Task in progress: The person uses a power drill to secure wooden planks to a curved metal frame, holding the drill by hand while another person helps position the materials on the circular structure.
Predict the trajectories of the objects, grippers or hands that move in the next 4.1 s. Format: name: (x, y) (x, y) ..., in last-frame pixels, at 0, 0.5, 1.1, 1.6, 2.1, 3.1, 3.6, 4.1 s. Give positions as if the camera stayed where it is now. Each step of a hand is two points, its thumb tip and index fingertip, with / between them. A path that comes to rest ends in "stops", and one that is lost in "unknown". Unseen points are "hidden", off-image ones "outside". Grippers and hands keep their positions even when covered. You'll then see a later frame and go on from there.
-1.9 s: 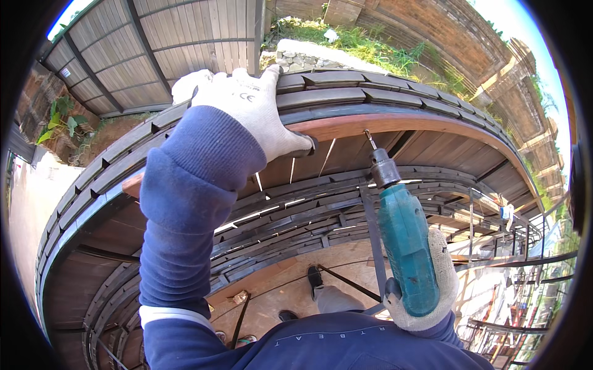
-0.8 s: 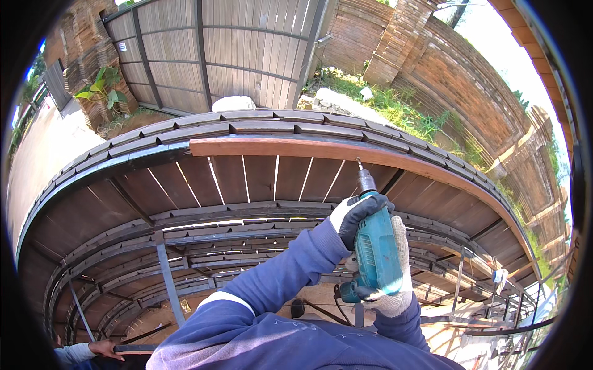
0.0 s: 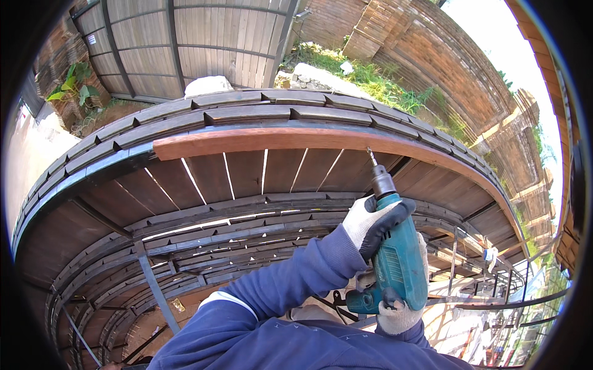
left hand: (405, 205)/(408, 207) (406, 213)/(407, 213) (398, 206)/(404, 203) (399, 210)/(406, 207) (400, 216)/(406, 208) (369, 185)/(349, 132) (311, 107)/(270, 95) (297, 104)/(261, 93)
right hand: (379, 302)/(394, 262) (384, 301)/(408, 252) (389, 299)/(419, 235) (381, 300)/(415, 243) (378, 300)/(399, 260) (398, 299)/(418, 232) (383, 311)/(413, 256) (382, 306)/(412, 252)

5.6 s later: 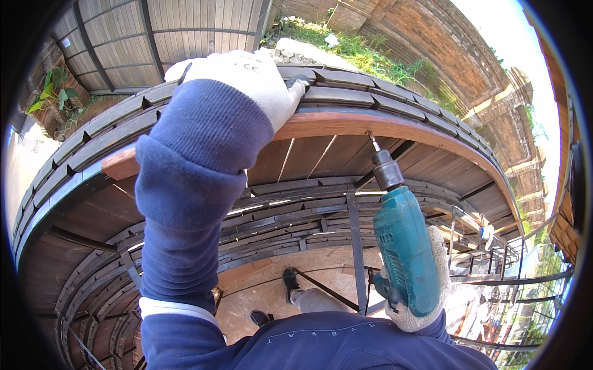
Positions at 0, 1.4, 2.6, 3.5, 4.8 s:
teal power drill: (404, 240) (392, 274) (390, 277) (375, 314) (384, 343)
left hand: (291, 83)/(248, 72) (275, 50)/(238, 49) (192, 165)/(147, 130) (219, 140)/(208, 90) (308, 177)/(301, 143)
right hand: (395, 295)/(415, 243) (395, 319)/(404, 249) (395, 296)/(401, 263) (387, 322)/(384, 309) (372, 359)/(394, 339)

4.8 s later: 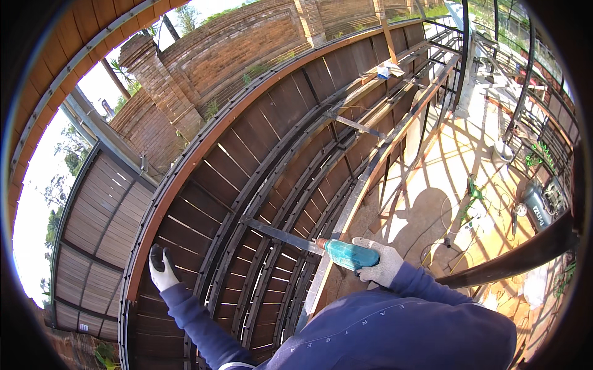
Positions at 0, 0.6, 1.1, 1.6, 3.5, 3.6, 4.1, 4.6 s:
teal power drill: (350, 254) (357, 205) (346, 209) (341, 226) (339, 203) (340, 202) (342, 205) (367, 221)
left hand: (163, 251)/(156, 245) (329, 204)/(336, 201) (322, 198)/(328, 202) (313, 224)/(314, 226) (319, 197)/(321, 212) (320, 197)/(322, 210) (321, 204)/(324, 210) (350, 215)/(344, 215)
right hand: (362, 275)/(358, 242) (389, 206)/(369, 186) (410, 142)/(406, 141) (392, 70)/(390, 67) (372, 108)/(364, 110) (391, 123)/(385, 127) (381, 136)/(375, 143) (365, 174)/(355, 178)

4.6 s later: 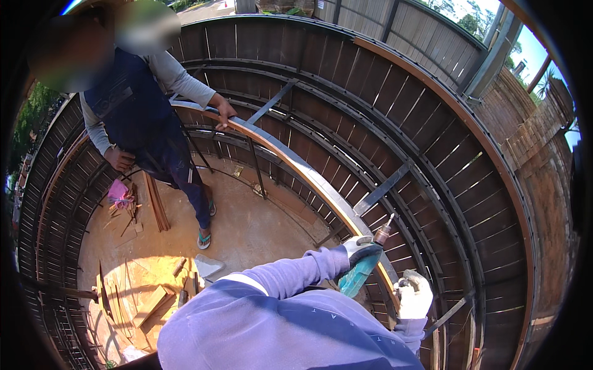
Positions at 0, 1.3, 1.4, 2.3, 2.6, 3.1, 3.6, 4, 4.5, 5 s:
teal power drill: (361, 267) (299, 149) (293, 147) (285, 144) (285, 143) (285, 142) (282, 142) (280, 144) (285, 145) (298, 167)
small metal screw: hidden hidden hidden hidden hidden hidden hidden hidden (346, 116) (360, 123)
left hand: (378, 252)/(380, 249) (308, 131)/(320, 143) (304, 129)/(318, 143) (306, 137)/(312, 156) (306, 135)/(311, 155) (305, 133)/(309, 151) (303, 134)/(307, 151) (299, 133)/(305, 154) (302, 130)/(314, 148) (319, 140)/(325, 157)
right hand: (406, 285)/(409, 273) (342, 109)/(341, 98) (339, 108)/(339, 98) (344, 128)/(348, 119) (346, 127)/(349, 119) (344, 125)/(348, 117) (342, 128)/(347, 120) (333, 115)/(336, 109) (320, 148)/(342, 140) (289, 183)/(305, 181)

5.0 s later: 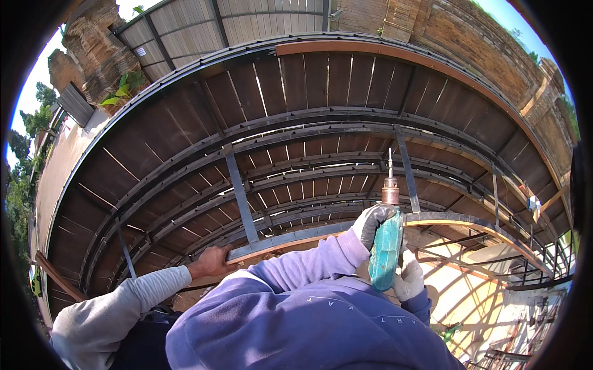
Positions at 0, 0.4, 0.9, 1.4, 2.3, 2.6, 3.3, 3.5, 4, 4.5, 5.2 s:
teal power drill: (385, 245) (407, 215) (399, 181) (378, 186) (380, 181) (387, 150) (318, 100) (311, 97) stops
small metal screw: (390, 154) (378, 112) (372, 88) (354, 104) (365, 108) (361, 76) (284, 52) (278, 52) (279, 53) stops
left hand: (387, 209)/(399, 215) (398, 172)/(412, 177) (337, 98)/(338, 98) (276, 60)/(277, 33) (274, 61)/(277, 32) (313, 83)/(322, 78) (296, 73)/(327, 77) (287, 70)/(319, 73) (286, 71)/(314, 72) (290, 70)/(317, 71) (291, 71)/(316, 70)
right hand: (393, 262)/(393, 244) (437, 227)/(410, 211) (408, 217)/(415, 170) (376, 224)/(395, 183) (378, 210)/(396, 179) (380, 183)/(404, 148) (318, 117)/(334, 93) (307, 125)/(330, 90) (310, 128)/(327, 89) (313, 129)/(332, 93) (306, 127)/(334, 95)

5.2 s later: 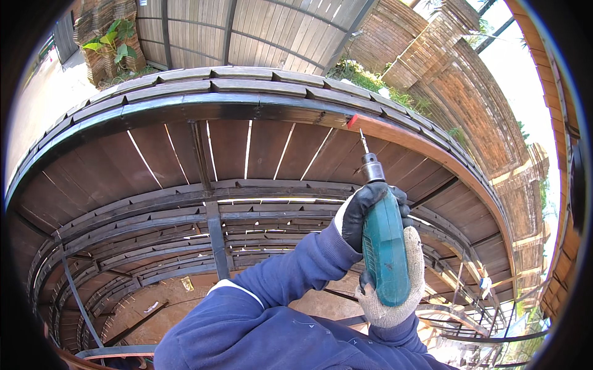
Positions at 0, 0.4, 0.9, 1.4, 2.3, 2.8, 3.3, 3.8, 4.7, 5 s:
left hand: (374, 187)/(398, 192) (375, 187)/(397, 191) (373, 185)/(400, 189) (362, 181)/(400, 190) (374, 181)/(395, 187) (377, 187)/(396, 192) (376, 187)/(397, 194) (374, 182)/(394, 187) stops
right hand: (365, 282)/(402, 236) (364, 282)/(406, 237) (364, 283)/(404, 238) (354, 282)/(402, 230) (355, 280)/(407, 225) (352, 292)/(393, 240) (350, 291)/(379, 247) (355, 284)/(389, 233) (360, 277)/(400, 226) (367, 280)/(399, 226)

